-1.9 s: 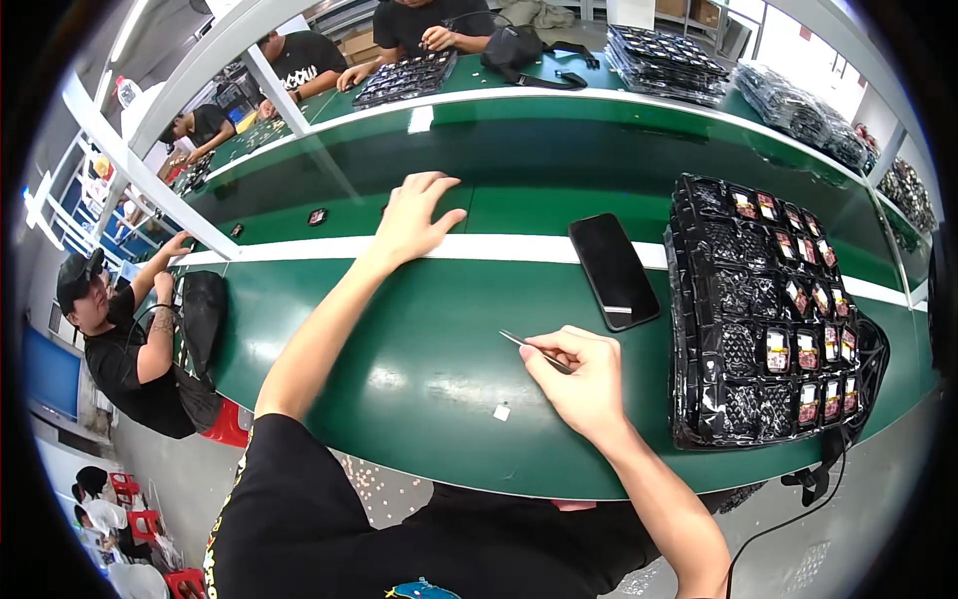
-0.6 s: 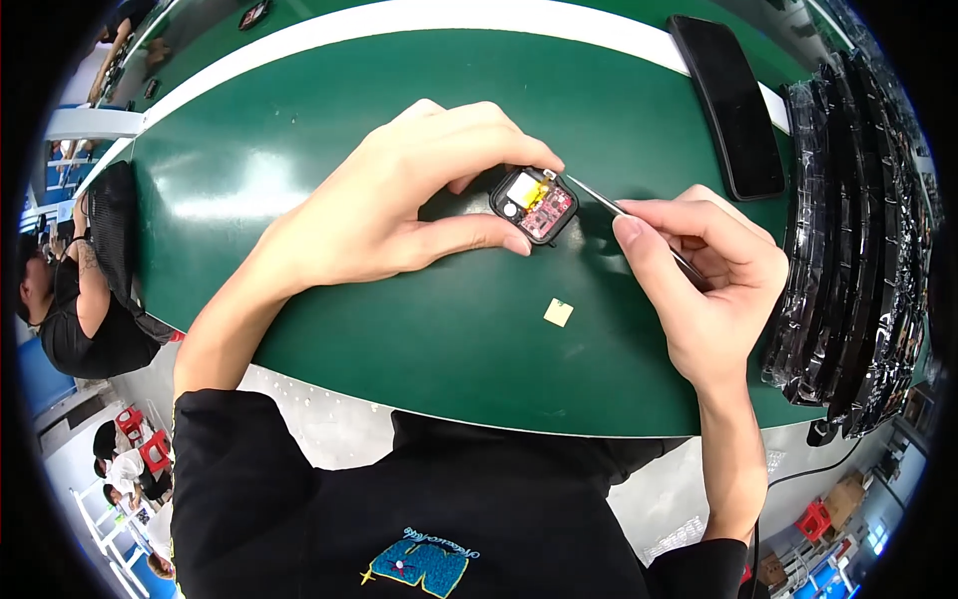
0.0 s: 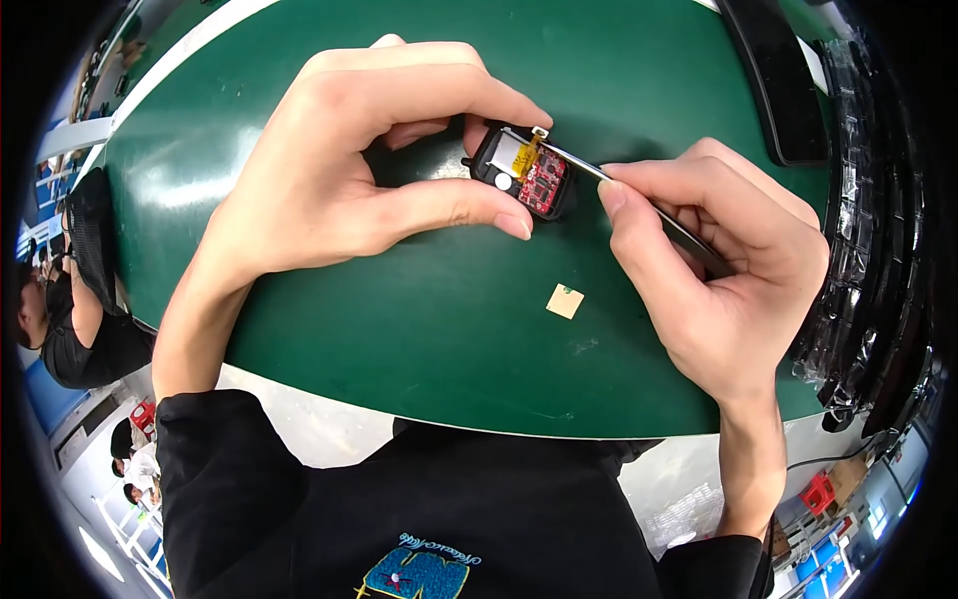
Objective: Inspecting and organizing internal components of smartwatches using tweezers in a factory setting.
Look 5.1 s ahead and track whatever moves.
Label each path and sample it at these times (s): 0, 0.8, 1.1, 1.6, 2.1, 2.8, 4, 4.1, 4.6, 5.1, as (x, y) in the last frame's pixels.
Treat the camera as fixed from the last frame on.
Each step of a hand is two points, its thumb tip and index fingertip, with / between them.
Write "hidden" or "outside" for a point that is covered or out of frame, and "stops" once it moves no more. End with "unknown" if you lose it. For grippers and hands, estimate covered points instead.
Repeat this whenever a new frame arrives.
metal tweezers: (632, 202) (630, 205) (632, 207) (627, 208) (626, 211) (623, 221) (627, 141) (625, 143) (653, 154) (635, 163)
open black smartwatch case: (188, 6) (188, 6) (188, 6) (188, 6) (188, 6) (188, 6) (188, 6) (188, 6) outside outside
left hand: (495, 245)/(525, 123) (483, 234)/(508, 114) (468, 268)/(513, 126) (474, 264)/(519, 135) (481, 265)/(519, 145) (481, 258)/(515, 148) unknown
right hand: (622, 195)/(618, 179) (619, 200)/(613, 164) (626, 210)/(616, 183) (615, 208)/(606, 184) (609, 212)/(600, 184) (611, 216)/(609, 191) (621, 142)/(612, 121) (622, 140)/(612, 123) (638, 149)/(633, 127) (623, 162)/(621, 141)

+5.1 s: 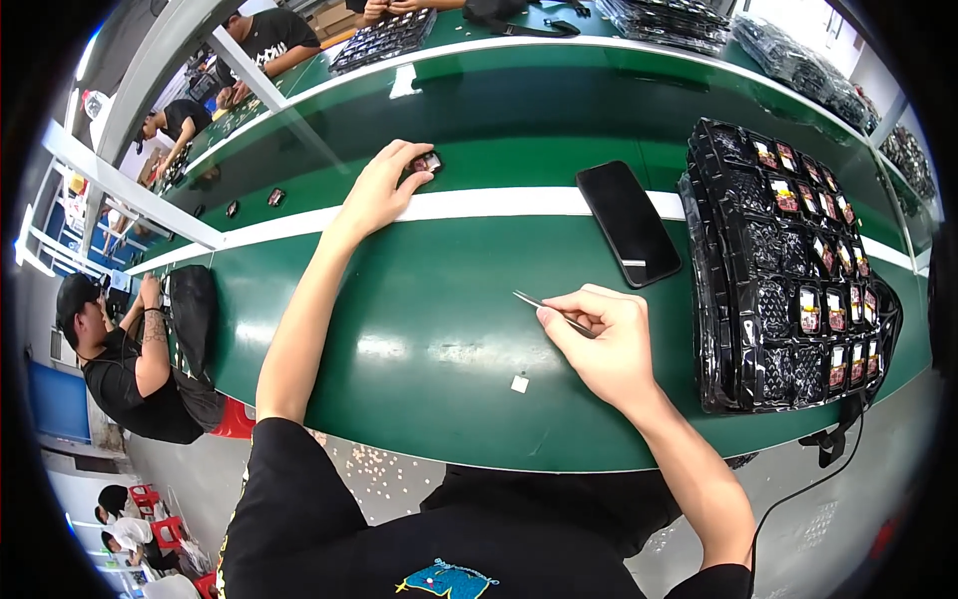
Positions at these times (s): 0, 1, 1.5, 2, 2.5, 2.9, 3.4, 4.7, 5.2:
open black smartwatch case: (425, 163) (473, 292) (490, 311) (499, 311) (501, 310) (496, 311) (490, 315) stops
left hand: (428, 177)/(433, 150) (465, 326)/(495, 275) (486, 345)/(498, 291) (494, 346)/(507, 293) (492, 347)/(505, 286) (490, 347)/(504, 289) (475, 356)/(498, 291) (481, 358)/(500, 302) (480, 362)/(501, 305)
right hand: (547, 313)/(546, 304) (562, 311)/(559, 299) (560, 324)/(555, 312) (559, 319)/(555, 314) (554, 322)/(550, 312) (546, 319)/(539, 305) (545, 325)/(538, 314) stops

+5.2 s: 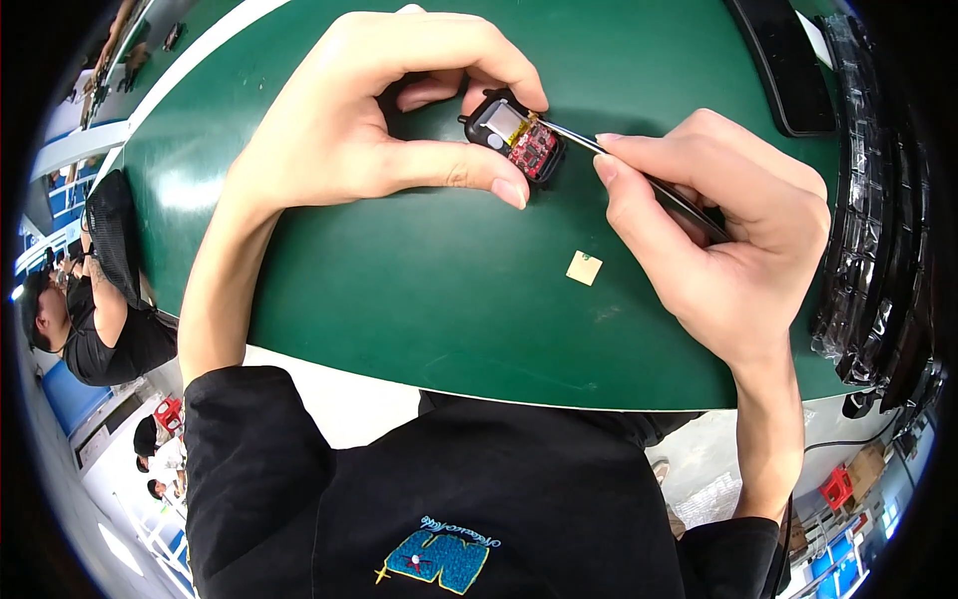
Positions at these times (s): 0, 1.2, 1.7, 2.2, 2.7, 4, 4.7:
metal tweezers: (632, 171) (623, 116) (658, 127) (653, 137) (679, 131) (637, 164) (632, 163)
open black smartwatch case: hidden hidden hidden outside (493, 15) (532, 142) (530, 135)
right hand: (623, 166)/(612, 143) (616, 119)/(608, 103) (643, 122)/(639, 102) (640, 131)/(636, 111) (663, 125)/(662, 105) (626, 167)/(624, 155) (624, 157)/(614, 127)

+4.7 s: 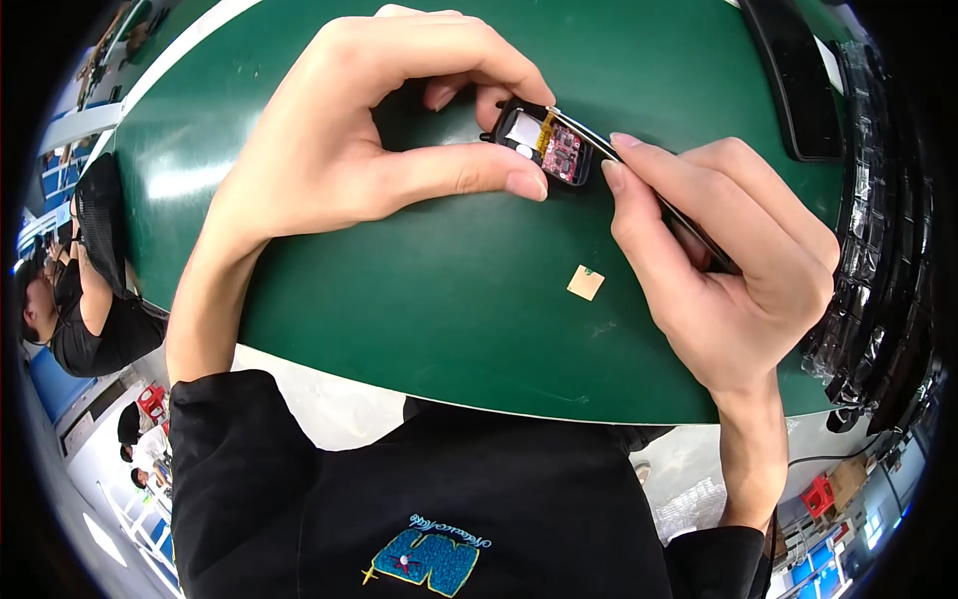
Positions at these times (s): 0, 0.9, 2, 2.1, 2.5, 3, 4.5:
metal tweezers: (644, 178) (640, 192) (633, 190) (633, 189) (629, 195) (651, 177) (651, 146)
open black smartwatch case: (543, 144) (523, 153) (514, 162) (515, 163) (515, 168) (512, 165) (915, 407)
left hand: (501, 201)/(533, 98) (477, 213)/(526, 107) (460, 227)/(504, 110) (465, 232)/(507, 112) (471, 225)/(513, 128) (459, 217)/(523, 119) unknown
right hand: (635, 172)/(630, 141) (633, 194)/(626, 161) (623, 195)/(614, 166) (620, 194)/(612, 166) (614, 195)/(608, 168) (640, 182)/(634, 153) (642, 142)/(640, 122)

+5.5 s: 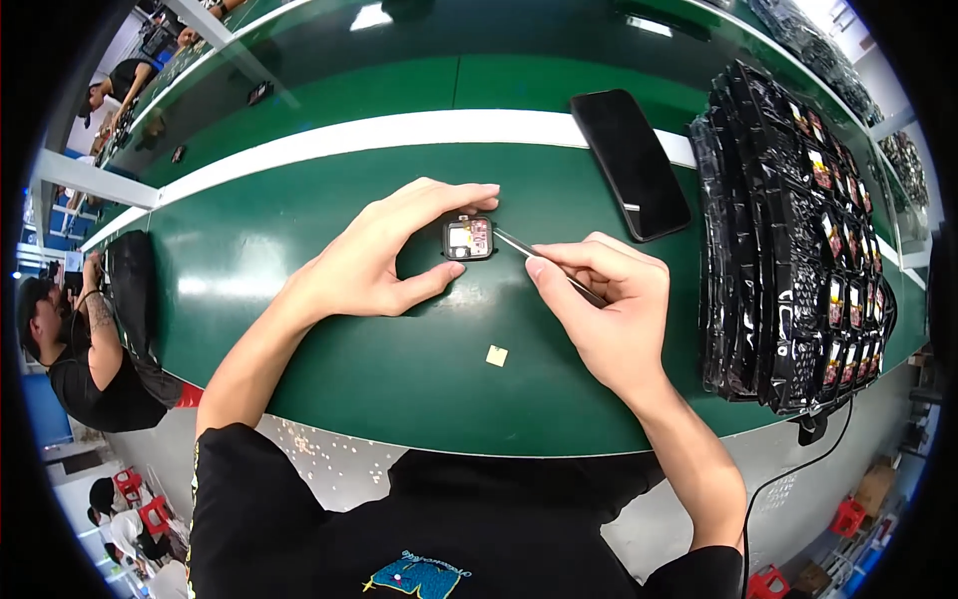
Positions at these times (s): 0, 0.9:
metal tweezers: (548, 267) (541, 286)
open black smartwatch case: (469, 238) (462, 262)
left hand: (455, 272)/(491, 193) (463, 314)/(481, 247)
right hand: (537, 267)/(539, 253) (532, 284)/(531, 274)

